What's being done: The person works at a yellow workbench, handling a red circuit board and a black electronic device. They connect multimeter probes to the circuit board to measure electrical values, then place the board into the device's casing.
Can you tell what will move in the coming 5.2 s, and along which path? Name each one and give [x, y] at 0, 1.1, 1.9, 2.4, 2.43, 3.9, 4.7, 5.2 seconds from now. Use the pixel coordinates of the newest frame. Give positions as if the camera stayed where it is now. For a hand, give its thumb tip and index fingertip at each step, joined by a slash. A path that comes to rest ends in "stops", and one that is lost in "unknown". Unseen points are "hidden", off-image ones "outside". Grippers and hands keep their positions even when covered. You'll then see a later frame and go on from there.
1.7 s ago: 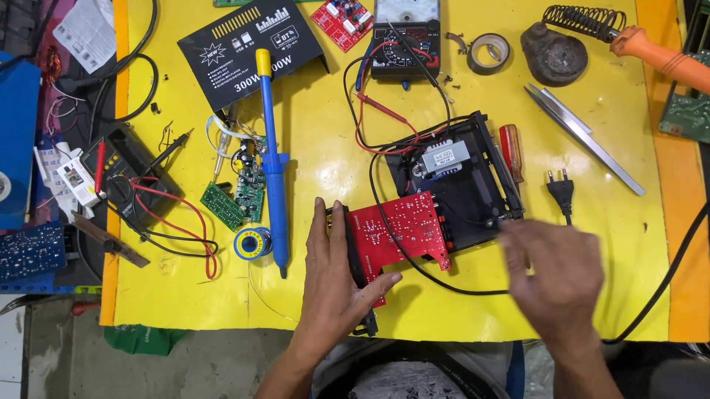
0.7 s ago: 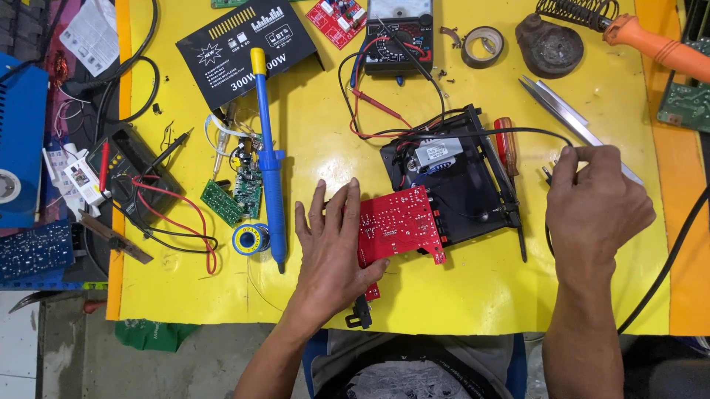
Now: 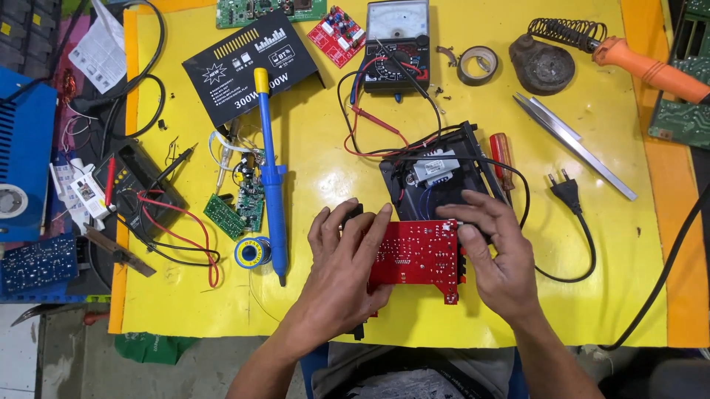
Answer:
red circuit board with gold front panel: [408, 255] [407, 255] [406, 256] [402, 252] [401, 251] [379, 237] stops
blue desoldering pump with yellow tip: [272, 176] [272, 176] [272, 176] [272, 176] [272, 176] [252, 172] [183, 166] [171, 167]
blue solder wire spool: [252, 253] [252, 253] [252, 253] [252, 253] [252, 253] [226, 258] [202, 250] [178, 241]
small green circuit boards with ribbon cable: [238, 205] [238, 205] [238, 205] [238, 205] [238, 205] [238, 205] [188, 183] [180, 192]
left hand: [394, 280]/[387, 210] [396, 283]/[382, 209] [395, 284]/[381, 210] [393, 284]/[377, 210] [392, 284]/[375, 209] [276, 221]/[257, 187] [246, 189]/[222, 167] [152, 166]/[98, 180]
right hand: [463, 232]/[464, 199] [446, 229]/[432, 211] [445, 229]/[433, 213] [444, 229]/[443, 208] [449, 228]/[449, 211] [415, 253]/[434, 235] stops

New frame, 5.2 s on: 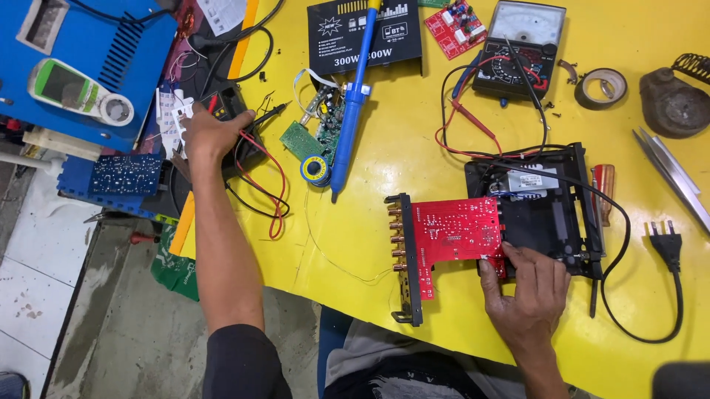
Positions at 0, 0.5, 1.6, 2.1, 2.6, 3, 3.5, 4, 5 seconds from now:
red circuit board with gold front panel: [448, 233] [449, 233] [449, 233] [450, 234] [452, 234] [449, 233] [449, 236] [448, 234] [433, 226]
dark grey digital multimeter: [231, 127] [173, 90] [353, 147] [347, 150] stops
red multimeter probe: [212, 105] [144, 72] [350, 124] [333, 137] stops
black multimeter probe: [267, 115] [181, 94] [387, 167] stops
left hand: [251, 110]/[199, 111] [178, 85]/[164, 52] [378, 157]/[343, 112] [349, 176]/[343, 154] [381, 256]/[383, 244] [389, 268]/[389, 255] [401, 289]/[392, 272] [433, 295]/[395, 241] [391, 280]/[369, 234]
right hand: [483, 262]/[509, 249] [482, 263]/[509, 249] [481, 265]/[504, 249] [481, 269]/[500, 247] [453, 273]/[455, 240] [446, 271]/[447, 239] [440, 269]/[425, 247] [479, 261]/[506, 247] [482, 283]/[500, 261]

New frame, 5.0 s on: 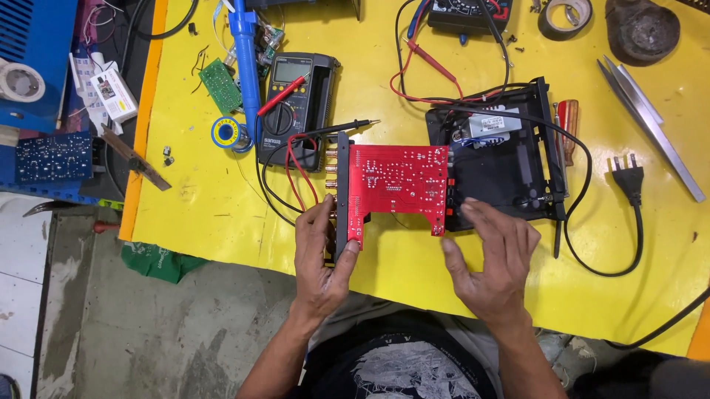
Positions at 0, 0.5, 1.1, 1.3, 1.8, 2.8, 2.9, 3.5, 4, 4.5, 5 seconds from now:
red circuit board with gold front panel: [392, 184] [403, 196] [414, 198] [417, 197] [414, 206] [416, 232] [417, 232] [414, 228] [411, 205] [382, 189] [401, 178]
left hand: [352, 246]/[325, 200] [351, 247]/[336, 198] [362, 246]/[349, 198] [365, 249]/[351, 201] [389, 278]/[368, 236] [406, 336]/[323, 257] [409, 338]/[327, 254] [373, 309]/[327, 218] [364, 277]/[347, 190] [335, 246]/[315, 193] [358, 240]/[331, 182]
right hand: [445, 239]/[463, 214] [432, 237]/[460, 202] [451, 235]/[472, 210] [448, 235]/[473, 204] [424, 236]/[489, 172] [430, 234]/[473, 174] [431, 233]/[475, 174] [430, 230]/[478, 176] [434, 223]/[481, 177] [434, 238]/[459, 195] [477, 217]/[460, 201]

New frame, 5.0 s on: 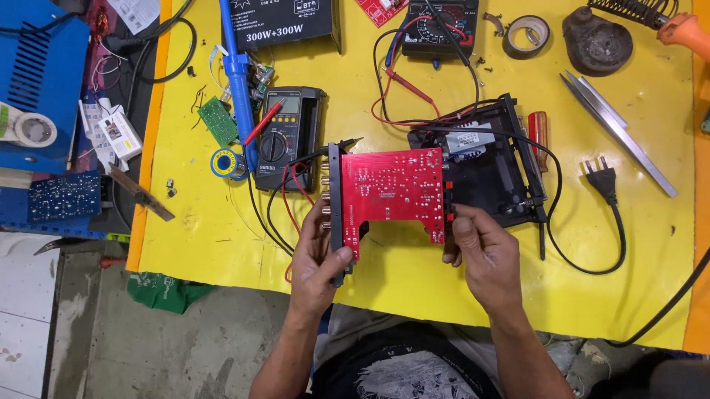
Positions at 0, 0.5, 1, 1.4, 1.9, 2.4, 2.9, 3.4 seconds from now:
red circuit board with gold front panel: [386, 192] [397, 189] [398, 189] [398, 188] [396, 198] [392, 211] [401, 210] [416, 197]
left hand: [350, 253]/[323, 200] [368, 244]/[332, 189] [363, 240]/[331, 188] [363, 238]/[334, 190] [362, 246]/[334, 197] [369, 259]/[347, 219] [311, 165]/[301, 148] [286, 136]/[283, 135]
right hand: [459, 223]/[444, 210] [449, 218]/[447, 204] [446, 215]/[446, 206] [447, 216]/[448, 202] [452, 222]/[451, 206] [462, 225]/[460, 212] [462, 224]/[463, 210] [459, 245]/[455, 234]

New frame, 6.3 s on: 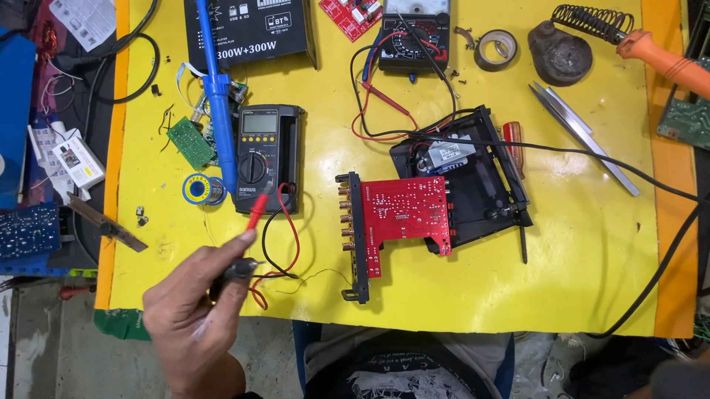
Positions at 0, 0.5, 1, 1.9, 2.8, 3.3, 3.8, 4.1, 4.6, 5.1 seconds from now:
red multimeter probe: [256, 213] [370, 226] [342, 200] [350, 217] [415, 284] [547, 259] [484, 261] [486, 259] [456, 256] [467, 252]
black multimeter probe: [236, 269] [364, 264] [339, 236] [335, 246] [271, 283] [185, 197] [246, 175] [240, 176] [235, 175] [270, 236]
left hand: [254, 267]/[245, 235] [352, 274]/[367, 244] [329, 241]/[341, 219] [327, 257]/[334, 231] [275, 273]/[278, 251] [197, 227]/[150, 197] [236, 183]/[233, 147] [252, 176]/[232, 149] [244, 173]/[238, 152] [275, 272]/[267, 248]

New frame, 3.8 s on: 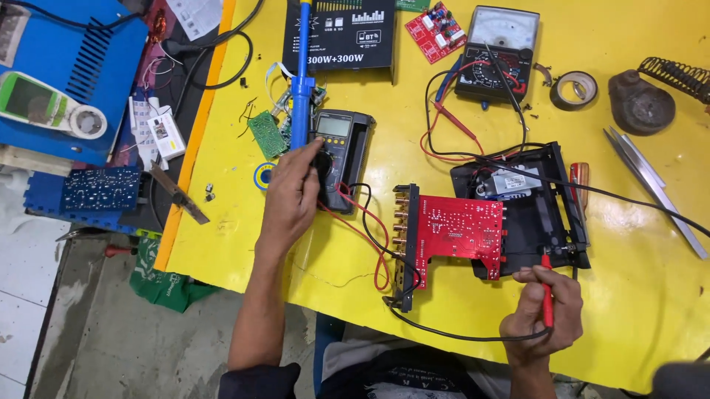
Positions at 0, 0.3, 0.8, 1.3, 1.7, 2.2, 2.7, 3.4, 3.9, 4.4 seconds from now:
red multimeter probe: [547, 290] [549, 290] [517, 282] [528, 280] [522, 291] [513, 326] [506, 319] [522, 268] [514, 263] [511, 263]
black multimeter probe: [323, 168] [315, 168] [312, 166] [358, 225] [469, 288] [491, 328] [470, 311] [464, 246] stops
left hand: [313, 174]/[317, 141] [325, 171]/[314, 143] [320, 167]/[320, 146] [353, 260]/[362, 235] [382, 328]/[461, 307] [446, 379]/[494, 341] [475, 318]/[502, 300] [481, 242]/[485, 232] [482, 240]/[484, 227] [479, 241]/[479, 228]
right hand: [543, 283]/[544, 271] [540, 283]/[543, 269] [507, 270]/[506, 257] [521, 272]/[513, 255] [514, 288]/[514, 271] [486, 329]/[508, 307] [496, 312]/[501, 286] [507, 252]/[506, 238] [498, 249]/[500, 237] [496, 248]/[498, 236]

